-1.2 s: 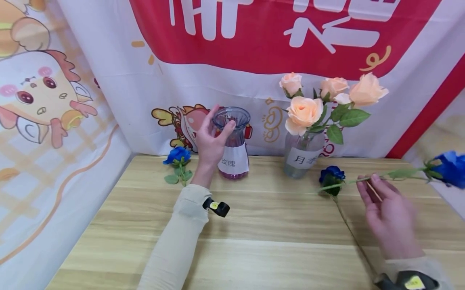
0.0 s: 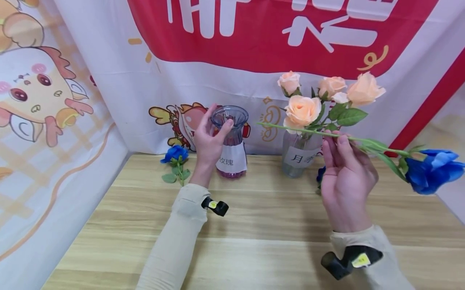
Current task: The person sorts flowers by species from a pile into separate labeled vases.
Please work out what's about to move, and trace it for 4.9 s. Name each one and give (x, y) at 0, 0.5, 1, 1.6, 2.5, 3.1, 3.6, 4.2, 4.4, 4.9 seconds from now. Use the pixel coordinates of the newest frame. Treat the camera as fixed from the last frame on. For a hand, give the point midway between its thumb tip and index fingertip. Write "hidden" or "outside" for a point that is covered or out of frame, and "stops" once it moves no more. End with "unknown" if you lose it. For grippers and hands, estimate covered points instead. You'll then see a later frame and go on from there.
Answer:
blue rose with green stem: (381, 150) (358, 134) (331, 130) (316, 110) (293, 94) (275, 88) (254, 114) (245, 115) stops
right hand: (338, 133) (317, 120) (290, 118) (274, 105) (261, 102) (251, 103) (244, 125) (284, 158) (310, 170) (334, 187)

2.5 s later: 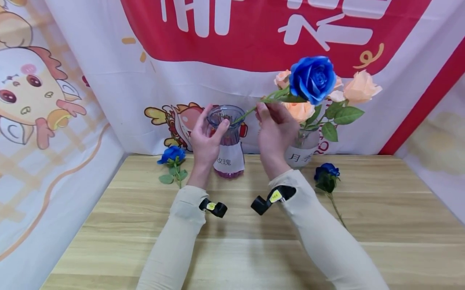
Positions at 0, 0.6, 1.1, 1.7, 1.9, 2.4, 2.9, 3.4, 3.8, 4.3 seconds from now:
blue rose with green stem: (289, 93) (272, 88) (251, 113) (242, 113) stops
dark blue rose with brownish stem: (329, 191) (329, 191) (329, 191) (329, 191) (329, 191) (329, 191) (329, 191) (324, 191) (339, 174) (373, 166)
right hand: (257, 101) (247, 103) (241, 124) (281, 158) (307, 169) (331, 186) (331, 198) (328, 200) (334, 185) (347, 177)

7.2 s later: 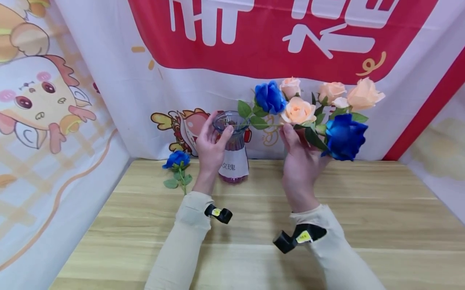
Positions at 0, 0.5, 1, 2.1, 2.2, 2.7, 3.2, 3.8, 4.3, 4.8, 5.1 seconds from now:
dark blue rose with brownish stem: (316, 135) (288, 126) (259, 116) (246, 118) stops
blue rose with green stem: (181, 179) (181, 179) (181, 179) (181, 179) (181, 179) (181, 179) (186, 183) (178, 156) (158, 133) (137, 112) (141, 110)
left hand: (219, 118) (220, 118) (220, 118) (195, 151) (190, 162) (186, 192) (188, 192) (180, 158) (165, 134) (149, 110) (154, 107)
right hand: (295, 121) (282, 117) (245, 121) (246, 153) (244, 154) stops

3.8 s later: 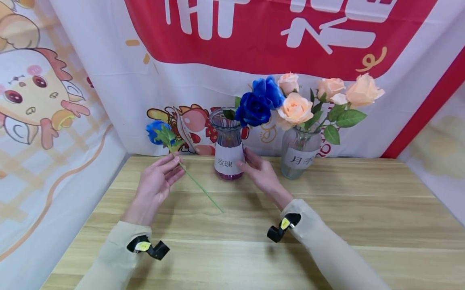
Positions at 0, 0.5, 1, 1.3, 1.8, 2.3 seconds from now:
blue rose with green stem: (173, 153) (152, 129) (130, 108) (134, 106) (141, 96) (174, 89)
left hand: (176, 155) (160, 130) (143, 106) (149, 103) (166, 98) (197, 102)

